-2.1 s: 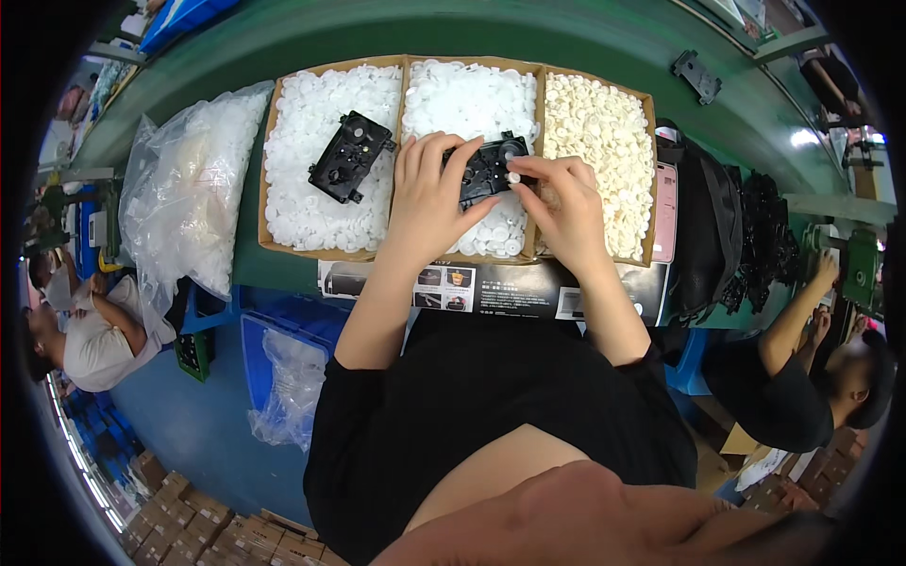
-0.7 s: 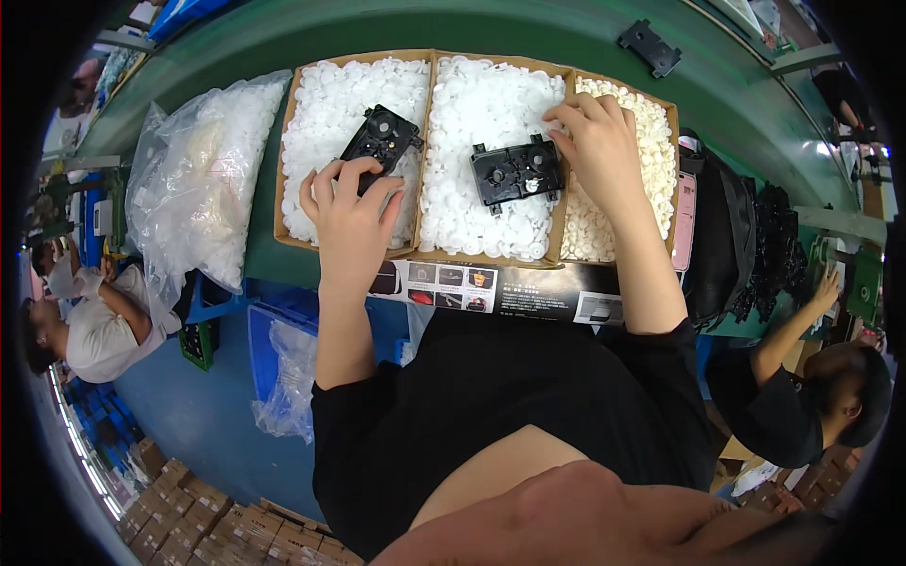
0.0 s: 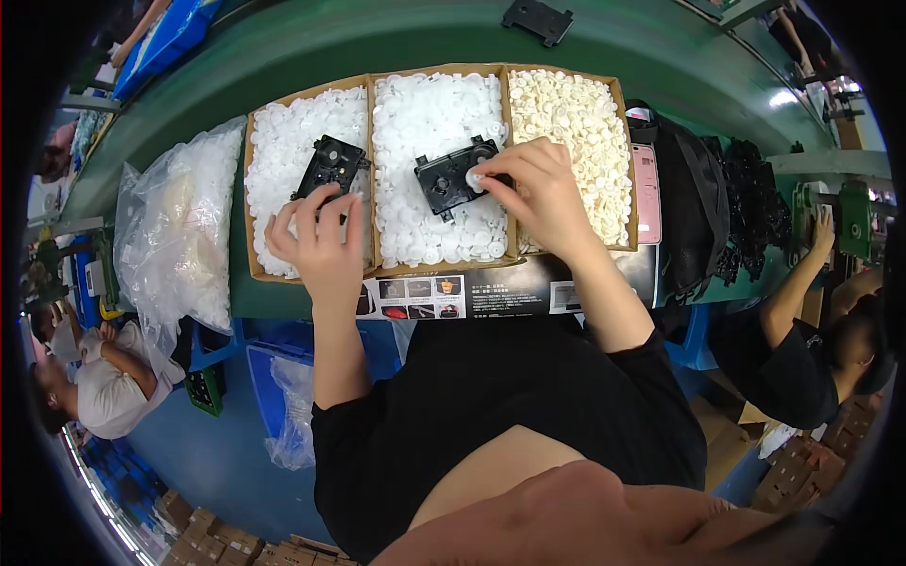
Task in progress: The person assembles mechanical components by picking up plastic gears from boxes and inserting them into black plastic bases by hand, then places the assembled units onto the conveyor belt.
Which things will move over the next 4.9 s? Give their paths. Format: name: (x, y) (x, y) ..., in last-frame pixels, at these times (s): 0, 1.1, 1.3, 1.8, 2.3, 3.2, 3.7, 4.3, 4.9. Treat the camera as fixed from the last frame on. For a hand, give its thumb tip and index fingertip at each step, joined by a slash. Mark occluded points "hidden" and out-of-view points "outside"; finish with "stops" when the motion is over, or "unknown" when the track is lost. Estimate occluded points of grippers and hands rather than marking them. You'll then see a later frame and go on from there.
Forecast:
black plastic base: (459, 177) (459, 177) (459, 177) (459, 177) (459, 177) (462, 204) stops
black plastic base: (538, 20) (538, 20) (538, 20) (538, 20) (538, 20) (538, 20) (416, 8) (351, 14) (682, 178)
white plastic gear: (476, 180) hidden hidden hidden hidden (468, 208) stops
white plastic gear: hidden (465, 170) (466, 172) (461, 170) (465, 169) (475, 184) (486, 202) (490, 203) (666, 200)
left hand: (358, 208)/(354, 197) (465, 178)/(467, 161) (465, 183)/(469, 166) (460, 177)/(464, 160) (462, 179)/(465, 158) (481, 204)/(484, 149) (317, 33)/(303, 9) outside (568, 149)/(569, 93)
right hand: (485, 185)/(483, 173) (545, 190)/(541, 176) (547, 190)/(543, 178) (547, 190)/(541, 179) (547, 191)/(543, 179) (489, 196)/(483, 182) (500, 202)/(497, 188) (505, 210)/(503, 197) (667, 206)/(670, 194)

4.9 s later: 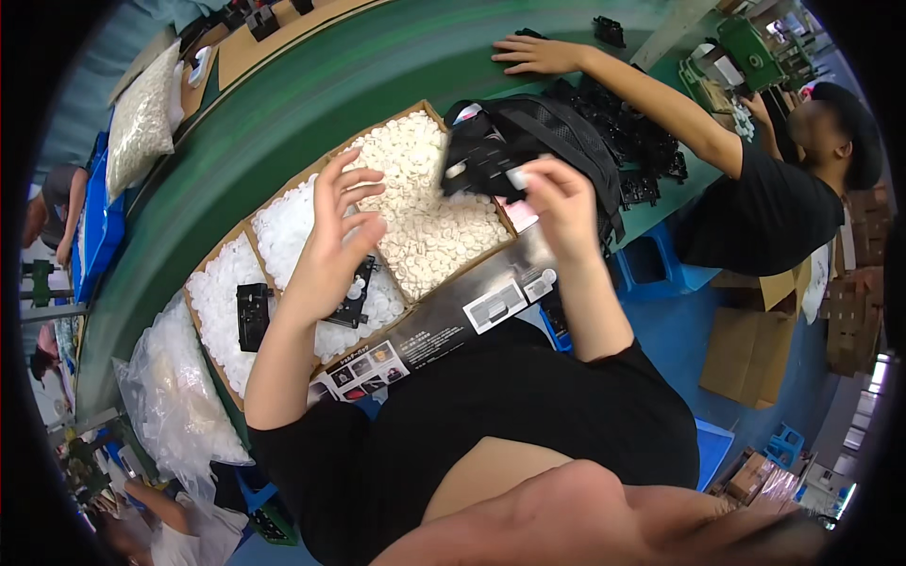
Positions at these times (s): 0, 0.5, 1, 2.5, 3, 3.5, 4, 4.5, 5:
black plastic base: (353, 289) (353, 289) (349, 282) (317, 294) (249, 152) (155, 239) stops
white plastic gear: (517, 178) (642, 160) (489, 193) (355, 284) hidden hidden hidden hidden hidden
left hand: (374, 208)/(365, 156) (354, 298)/(303, 259) (378, 302)/(336, 268) (374, 303)/(337, 263) (271, 165)/(246, 142) (270, 265)/(233, 226) (289, 338)/(245, 315) (286, 332)/(240, 316) (265, 350)/(239, 318)
right hand: (522, 183)/(517, 171) (653, 166)/(649, 161) (499, 204)/(500, 191) (372, 280)/(366, 270) (423, 267)/(411, 257) (539, 196)/(530, 192) (541, 210)/(537, 213) (511, 178)/(520, 149) (500, 170)/(508, 133)

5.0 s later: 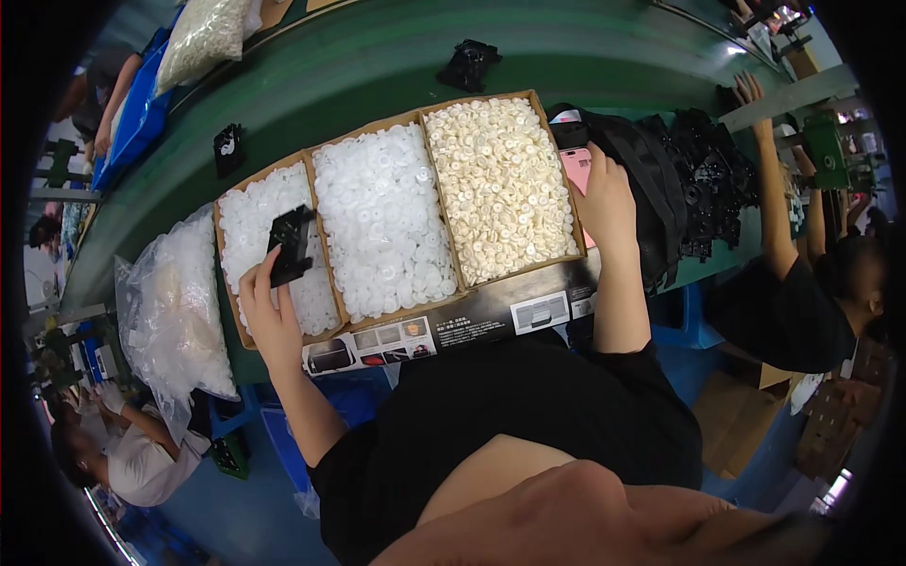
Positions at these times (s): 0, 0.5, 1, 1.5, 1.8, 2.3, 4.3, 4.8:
black plastic base: (290, 245) (394, 224) (394, 224) (394, 224) (394, 224) (394, 224) (412, 221) (413, 221)
black plastic base: (469, 65) (469, 65) (406, 74) (319, 191) (311, 228) stops
small cream gear: hidden hidden hidden (467, 206) (421, 229) (438, 215) (422, 233) (424, 231)
left hand: (285, 292)/(268, 252) (333, 218)/(362, 196) (414, 96)/(392, 57) (331, 204)/(299, 152) outside/(222, 563) outside (420, 250)/(401, 209) (420, 250)/(401, 210)
right hand: (574, 180)/(593, 148) (520, 178)/(519, 170) (520, 183)/(521, 177) (474, 214)/(468, 200) (437, 232)/(430, 224) (451, 218)/(450, 208) (434, 239)/(423, 229) (436, 240)/(427, 229)

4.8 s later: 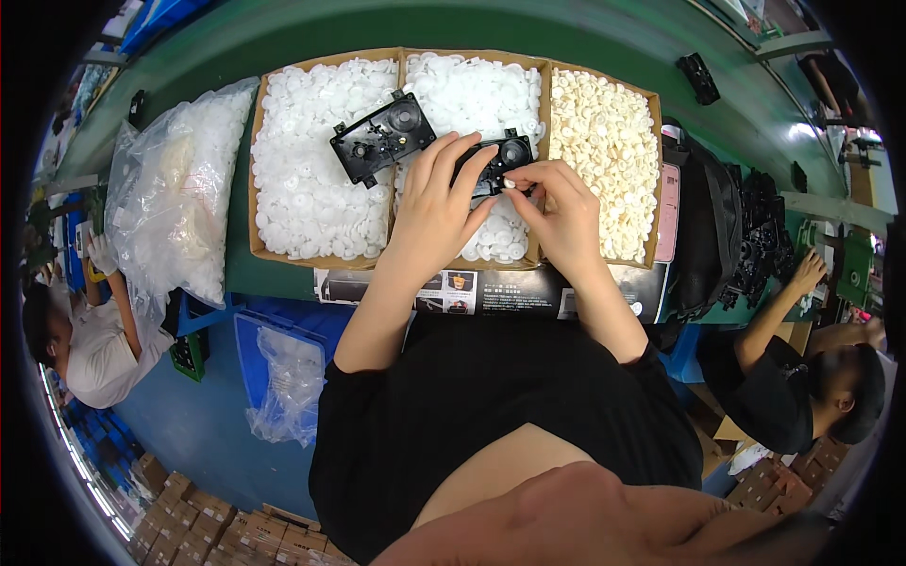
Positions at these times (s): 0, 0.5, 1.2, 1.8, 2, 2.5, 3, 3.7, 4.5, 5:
black plastic base: (490, 166) (489, 169) (489, 169) (489, 169) (489, 169) (489, 169) (509, 148) (199, 54) stops
black plastic base: (698, 78) (698, 78) (698, 78) (698, 78) (698, 78) (698, 78) (698, 78) outside (546, 139) (511, 157)
white plastic gear: hidden hidden hidden (417, 179) (487, 170) (499, 173) hidden hidden hidden hidden
small cream gear: hidden hidden hidden hidden hidden hidden hidden (542, 177) (557, 164) (501, 176)
left hand: (492, 199)/(494, 151) (480, 205)/(476, 159) (382, 203)/(382, 185) (422, 190)/(422, 172) (478, 182)/(487, 165) (492, 184)/(504, 166) (500, 181)/(518, 132) (499, 10)/outside (499, 158)/(561, 90) (480, 186)/(530, 120)
right hand: (516, 196)/(513, 181) (538, 161)/(542, 151) (551, 125)/(557, 121) (509, 189)/(509, 180) (531, 191)/(530, 180) (564, 193)/(564, 185) (552, 180)/(555, 170) (548, 181)/(552, 173) (558, 174)/(563, 170) (510, 182)/(513, 176)

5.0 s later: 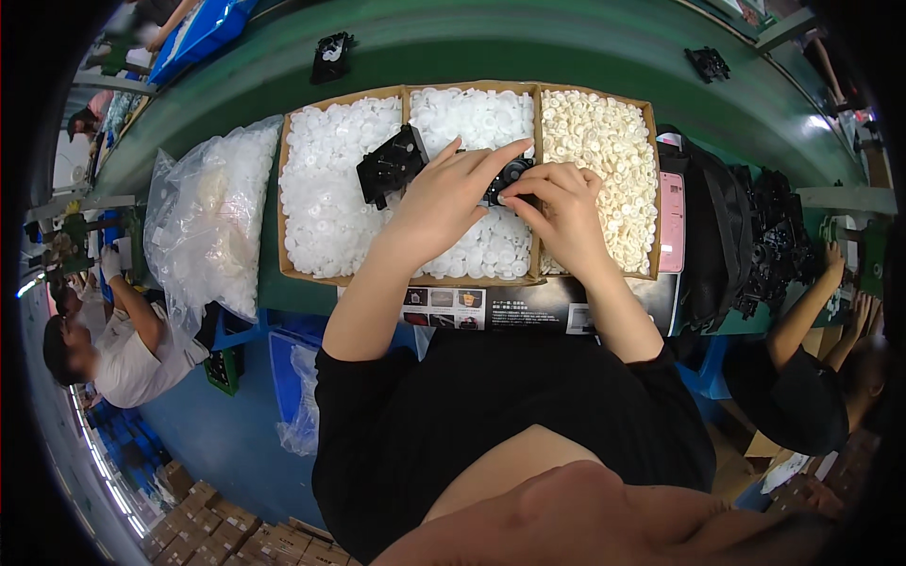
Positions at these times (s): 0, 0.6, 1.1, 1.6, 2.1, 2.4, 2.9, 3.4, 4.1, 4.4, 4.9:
left hand: (485, 209)/(523, 144) (486, 210)/(528, 147) (486, 211)/(527, 152) (371, 247)/(367, 212) (373, 233)/(373, 200) (374, 223)/(372, 204) (485, 195)/(492, 181) (495, 193)/(508, 177) (492, 193)/(503, 185) (489, 190)/(501, 178) (488, 187)/(496, 168)
right hand: (511, 204)/(513, 197) (519, 200)/(521, 194) (513, 206)/(516, 198) (479, 239)/(477, 231) (508, 219)/(510, 208) (513, 201)/(517, 191) (521, 204)/(525, 190) (566, 206)/(573, 192) (682, 250)/(675, 241) (694, 253)/(686, 243) (658, 246)/(649, 238)

